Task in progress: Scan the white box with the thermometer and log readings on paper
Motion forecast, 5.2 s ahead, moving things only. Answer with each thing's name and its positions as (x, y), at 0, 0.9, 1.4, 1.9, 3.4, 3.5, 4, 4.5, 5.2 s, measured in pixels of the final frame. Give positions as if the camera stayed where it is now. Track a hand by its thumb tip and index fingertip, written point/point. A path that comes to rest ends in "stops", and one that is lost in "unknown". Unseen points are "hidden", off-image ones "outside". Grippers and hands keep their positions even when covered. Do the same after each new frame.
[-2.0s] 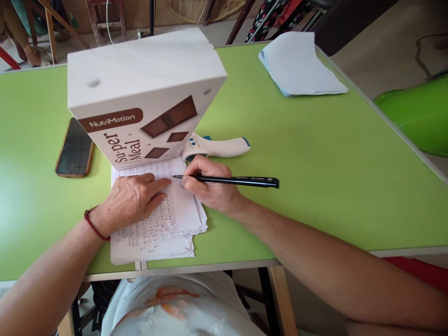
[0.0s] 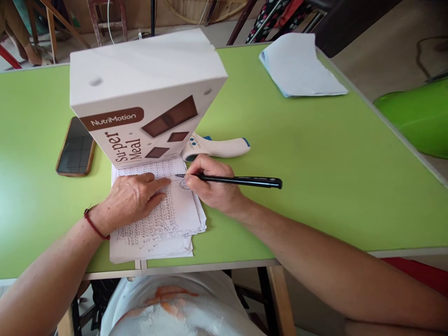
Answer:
white NutriMotion box: (145, 107) (145, 107) (143, 113) (145, 112) (170, 134) (170, 134) (170, 133) (173, 132) (130, 104)
white and blue infrared thermometer: (214, 147) (214, 147) (200, 151) (216, 134) (218, 177) (217, 176) (219, 178) (226, 183) (206, 148)
black pen: (230, 179) (178, 212) (164, 215) stops
left hand: (162, 193)/(167, 183) (119, 165)/(126, 166) (128, 156)/(80, 110) (136, 153)/(97, 110) (157, 176)/(129, 140) (156, 177)/(128, 138) (156, 178)/(133, 141) (154, 177)/(133, 136) (122, 151)/(97, 118)
right hand: (187, 176)/(193, 182) (195, 186)/(190, 192) (203, 161)/(194, 150) (212, 149)/(218, 124) (202, 212)/(193, 194) (203, 213)/(193, 193) (202, 213)/(193, 192) (208, 220)/(196, 197) (216, 159)/(204, 137)

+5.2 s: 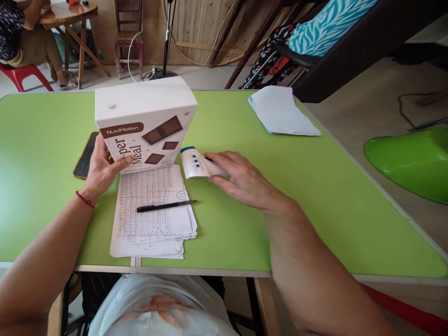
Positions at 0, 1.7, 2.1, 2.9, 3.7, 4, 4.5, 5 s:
white NutriMotion box: (146, 128) (160, 129) stops
black pen: (165, 205) (232, 184) (224, 187) stops
left hand: (136, 160)/(120, 134) (146, 173)/(139, 141) (144, 174)/(139, 151) (143, 175)/(141, 144) stops
right hand: (208, 175)/(200, 157) (188, 186)/(191, 184) (184, 184)/(188, 189) stops

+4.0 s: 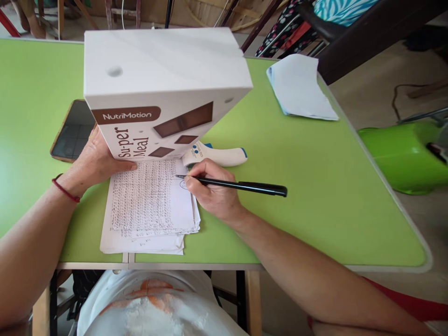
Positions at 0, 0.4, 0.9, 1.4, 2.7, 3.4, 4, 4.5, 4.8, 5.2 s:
white NutriMotion box: (162, 105) (162, 105) (162, 105) (162, 105) (162, 105) (157, 107) (151, 108) (178, 152) stops
white and blue infrared thermometer: (212, 156) (212, 156) (212, 156) (212, 156) (212, 156) (208, 155) (248, 134) (244, 193) (239, 194) (237, 196)
black pen: (232, 184) (230, 187) (231, 185) (231, 185) (200, 216) (164, 219) stops
left hand: (138, 163)/(133, 125) (136, 164)/(133, 127) (138, 163)/(133, 125) (137, 166)/(132, 127) (134, 165)/(133, 130) (140, 165)/(134, 124) (136, 155)/(118, 119) (157, 181)/(153, 148) (154, 184)/(147, 145) (155, 188)/(153, 148)
right hand: (187, 179)/(193, 184) (186, 181)/(193, 186) (186, 179)/(193, 184) (187, 178)/(194, 185) (208, 181)/(194, 183) (212, 166)/(206, 145) (225, 159)/(240, 141) (233, 240)/(209, 206) (225, 244)/(204, 209) (220, 240)/(202, 219)

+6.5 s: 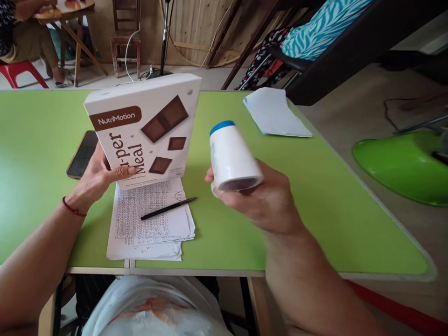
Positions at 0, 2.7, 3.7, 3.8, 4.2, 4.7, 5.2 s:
white NutriMotion box: (145, 133) (157, 140) stops
white and blue infrared thermometer: (232, 161) (204, 175) stops
black pen: (168, 208) (217, 190) (220, 193) stops
left hand: (139, 172)/(128, 138) (156, 198)/(149, 180) (173, 215)/(167, 199) stops
right hand: (210, 191)/(213, 169) (182, 193)/(183, 192) (187, 190)/(190, 196) stops

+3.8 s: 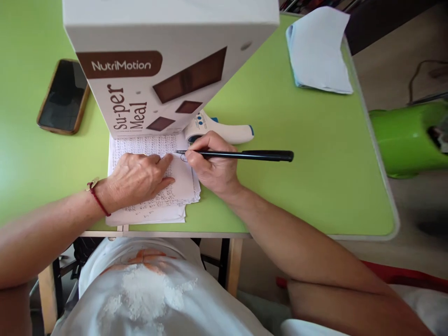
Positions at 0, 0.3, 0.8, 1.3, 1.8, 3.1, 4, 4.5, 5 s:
white and blue infrared thermometer: (217, 131) (217, 131) (217, 131) (217, 131) (217, 131) (217, 131) (217, 131) (207, 127) (314, 127)
black pen: (236, 155) (233, 155) (233, 156) (232, 156) (235, 156) (238, 156) (182, 184) (171, 181) (171, 181)
left hand: (171, 180)/(164, 162) (170, 180)/(165, 161) (170, 180)/(164, 162) (171, 180)/(164, 162) (170, 180)/(164, 162) (169, 180)/(164, 162) (153, 146)/(145, 137) unknown
right hand: (189, 151)/(193, 158) (188, 152)/(192, 159) (188, 153)/(192, 159) (188, 152)/(193, 159) (191, 151)/(196, 159) (194, 152)/(197, 158) (202, 158)/(194, 163) (205, 139)/(206, 111) (259, 165)/(242, 133)

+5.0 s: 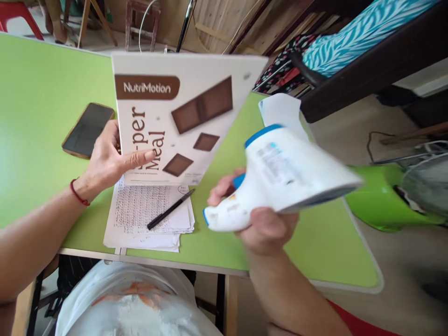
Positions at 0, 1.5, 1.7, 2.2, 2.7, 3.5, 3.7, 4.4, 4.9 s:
white NutriMotion box: (175, 119) (186, 130) (167, 116) (170, 114) (174, 111) stops
white and blue infrared thermometer: (273, 182) (238, 184) (238, 154) (203, 164) (209, 160) stops
black pen: (171, 209) (171, 209) (171, 209) (171, 209) (184, 188) (236, 195) (234, 195) stops
left hand: (157, 156)/(138, 128) (165, 168)/(145, 130) (149, 150)/(132, 114) unknown
right hand: (243, 203)/(230, 177) (207, 216)/(212, 186) (214, 183)/(230, 155) (201, 172)/(200, 154) (201, 185)/(197, 191) (186, 181)/(188, 186) stops

